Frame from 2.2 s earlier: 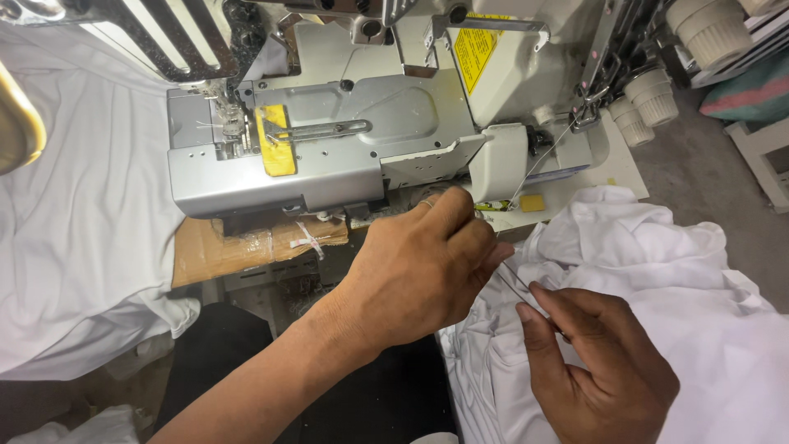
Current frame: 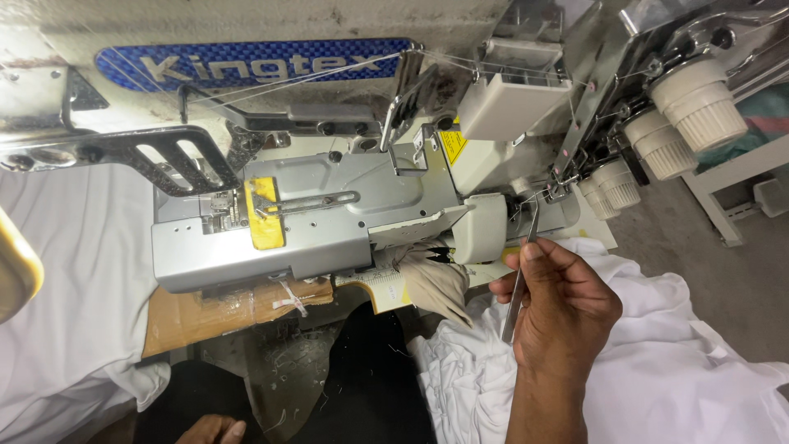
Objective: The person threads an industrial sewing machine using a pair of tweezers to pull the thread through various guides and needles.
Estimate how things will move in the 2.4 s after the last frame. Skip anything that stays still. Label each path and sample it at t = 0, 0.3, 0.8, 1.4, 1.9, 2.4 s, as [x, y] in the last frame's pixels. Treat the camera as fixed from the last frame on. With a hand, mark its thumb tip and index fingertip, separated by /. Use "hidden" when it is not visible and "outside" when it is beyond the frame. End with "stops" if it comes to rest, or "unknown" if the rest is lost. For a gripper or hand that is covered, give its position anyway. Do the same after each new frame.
metal tweezers: [523, 271] [525, 269] [531, 263] [594, 239] [594, 216] [581, 207]
right hand: [531, 244]/[530, 241] [534, 244]/[534, 238] [541, 239]/[539, 234] [600, 254]/[613, 246] [617, 219]/[616, 228] [608, 213]/[601, 223]

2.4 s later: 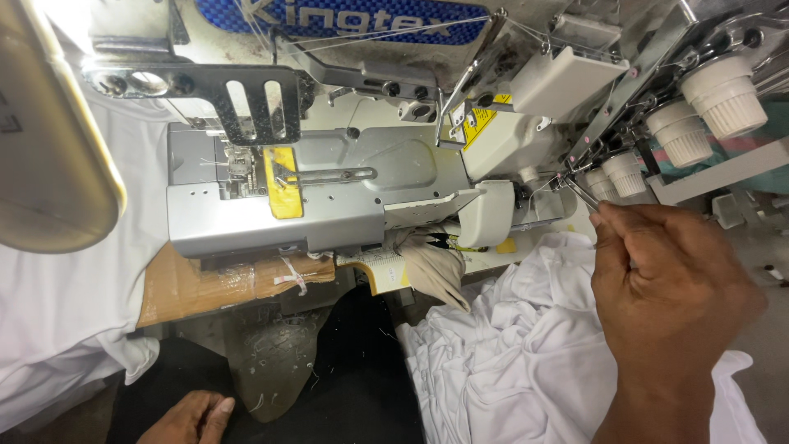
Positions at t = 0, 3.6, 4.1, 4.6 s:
metal tweezers: [587, 199] [610, 292] [452, 420] hidden
white thread: [542, 185] [381, 400] [468, 307] [499, 299]
left hand: [228, 400]/[225, 412] outside [393, 404]/[409, 406] [467, 438]/[455, 431]
right hand: [611, 206]/[605, 214] [568, 302]/[561, 297] [443, 421]/[444, 417] outside/[453, 408]

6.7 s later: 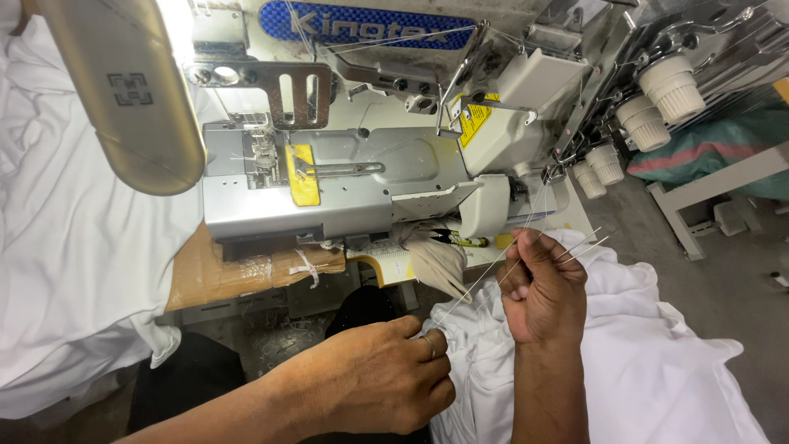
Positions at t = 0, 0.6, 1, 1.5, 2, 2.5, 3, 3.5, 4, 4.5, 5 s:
metal tweezers: [577, 249] [593, 249] [587, 284] [578, 334] [504, 369] [508, 367] [538, 350] [567, 333] [596, 317] [619, 320] [644, 324]
white thread: [488, 269] [533, 222] [551, 264] [536, 271] [512, 271] [513, 269] [502, 287] [484, 237] [388, 214] [558, 226] [556, 243]
left hand: [441, 378]/[417, 388] [506, 256]/[507, 214] [524, 296]/[536, 260] [475, 348]/[451, 334] [475, 341]/[462, 338] [464, 340]/[455, 335] [470, 311]/[434, 311] [414, 312]/[400, 331] [342, 280]/[318, 259] [517, 288]/[617, 282] [544, 244]/[548, 246]
right hand: [524, 236]/[516, 235] [538, 245]/[527, 251] [555, 295]/[538, 295] [530, 322]/[524, 338] [508, 312]/[502, 334] [519, 315]/[511, 339] [533, 295]/[514, 293] [553, 298]/[564, 344] [569, 273]/[564, 272] [574, 301]/[569, 310] [589, 278]/[595, 273]

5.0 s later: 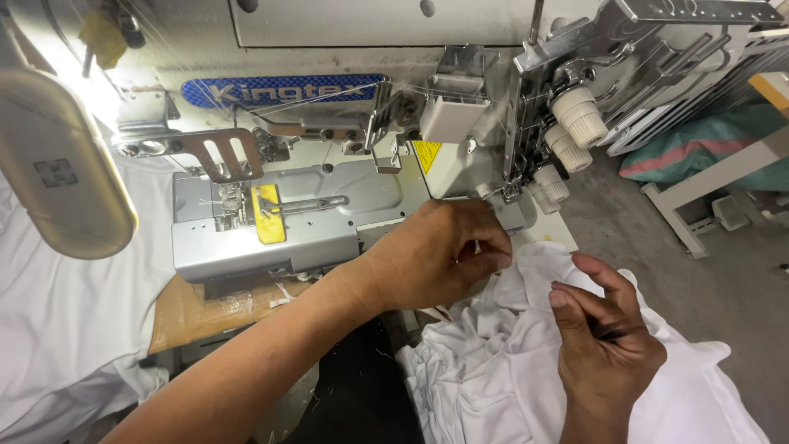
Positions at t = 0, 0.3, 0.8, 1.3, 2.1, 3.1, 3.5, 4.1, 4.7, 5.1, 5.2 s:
metal tweezers: [610, 333] [558, 331] [568, 299] [522, 316] [554, 288] [611, 312] [574, 309] [621, 325] [564, 285] [571, 300] [558, 300]
white thread: [518, 259] [514, 244] [512, 251] [504, 263] [510, 257] [519, 263] [511, 255] [520, 263] [511, 253] [517, 243] [509, 237]
left hand: [503, 262]/[507, 263] [500, 247]/[499, 254] [494, 248]/[495, 252] [516, 249]/[518, 251] [510, 256]/[517, 252] [492, 254]/[499, 249] [503, 263]/[516, 250] [489, 249]/[490, 247] [497, 244]/[496, 242] [484, 230]/[492, 228] [484, 232]/[492, 228]
right hand: [555, 291]/[562, 285] [520, 294]/[528, 285] [523, 267]/[524, 265] [503, 285]/[502, 277] [515, 261]/[508, 261] [567, 275]/[559, 275] [520, 287]/[542, 252] [589, 286]/[586, 288] [521, 261]/[523, 256] [545, 268]/[544, 268] [528, 271]/[531, 265]

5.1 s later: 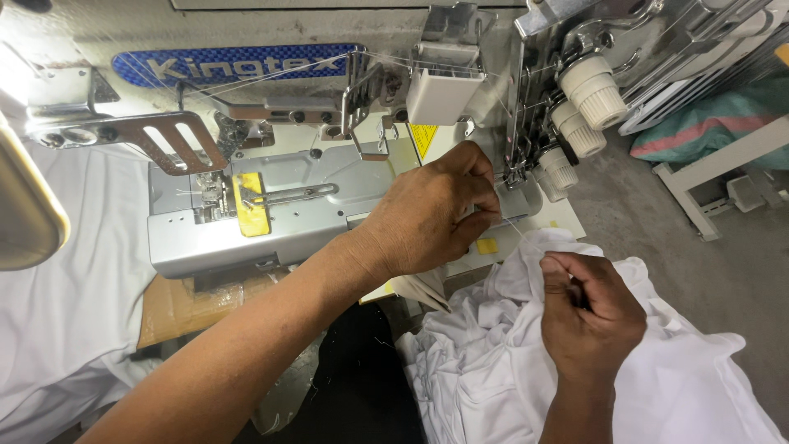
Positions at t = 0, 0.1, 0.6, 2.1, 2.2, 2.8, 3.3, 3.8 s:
metal tweezers: [577, 294] [563, 294] [559, 235] [538, 247] [559, 259] [528, 260] [562, 264] [572, 289]
white thread: [520, 233] [512, 226] [501, 221] [480, 225] [491, 223] [487, 224] [502, 228] [506, 232]
left hand: [485, 219]/[492, 217] [484, 221]/[493, 217] [489, 225]/[496, 221] [484, 214]/[487, 205] [487, 213]/[486, 210] [481, 218]/[486, 216] [486, 215]/[486, 216] [482, 219]/[486, 166]
right hand: [550, 259]/[549, 259] [532, 263]/[535, 256] [513, 227]/[511, 218] [508, 244]/[502, 229] [522, 247]/[521, 232] [495, 228]/[498, 232] [527, 251]/[523, 255] [540, 271]/[534, 269]

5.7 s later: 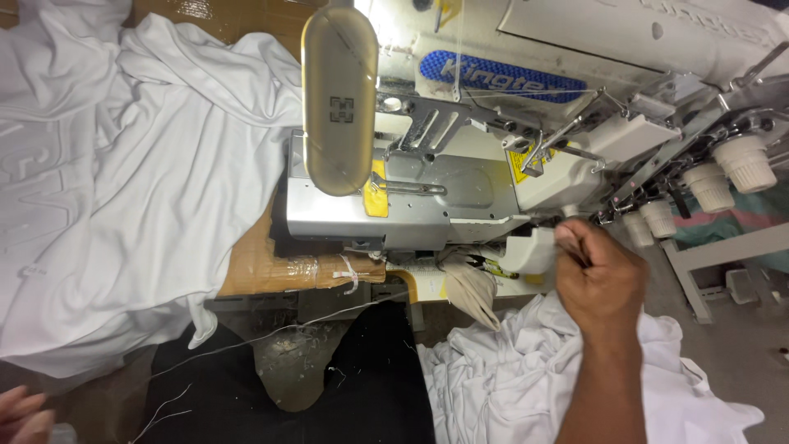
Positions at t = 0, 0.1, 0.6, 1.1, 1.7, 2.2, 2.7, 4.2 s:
metal tweezers: [579, 255] [587, 257] [557, 341] [573, 367] [529, 234] [525, 236] [488, 319] [472, 196]
white thread: [320, 319] [340, 315] [357, 361] [322, 360] stops
silver machine bed cover with yellow guide: [401, 200] [401, 200] [401, 200] [401, 200] [404, 200] [407, 203] [403, 290] [401, 295]
small white hinged cover: [530, 252] [534, 249] [509, 277] stops
right hand: [565, 241]/[557, 228] [573, 245]/[567, 230] [541, 326]/[552, 306] [555, 350]/[566, 346] [515, 231]/[517, 210] [516, 240]/[521, 228] [487, 323]/[489, 312] [469, 216]/[476, 199]

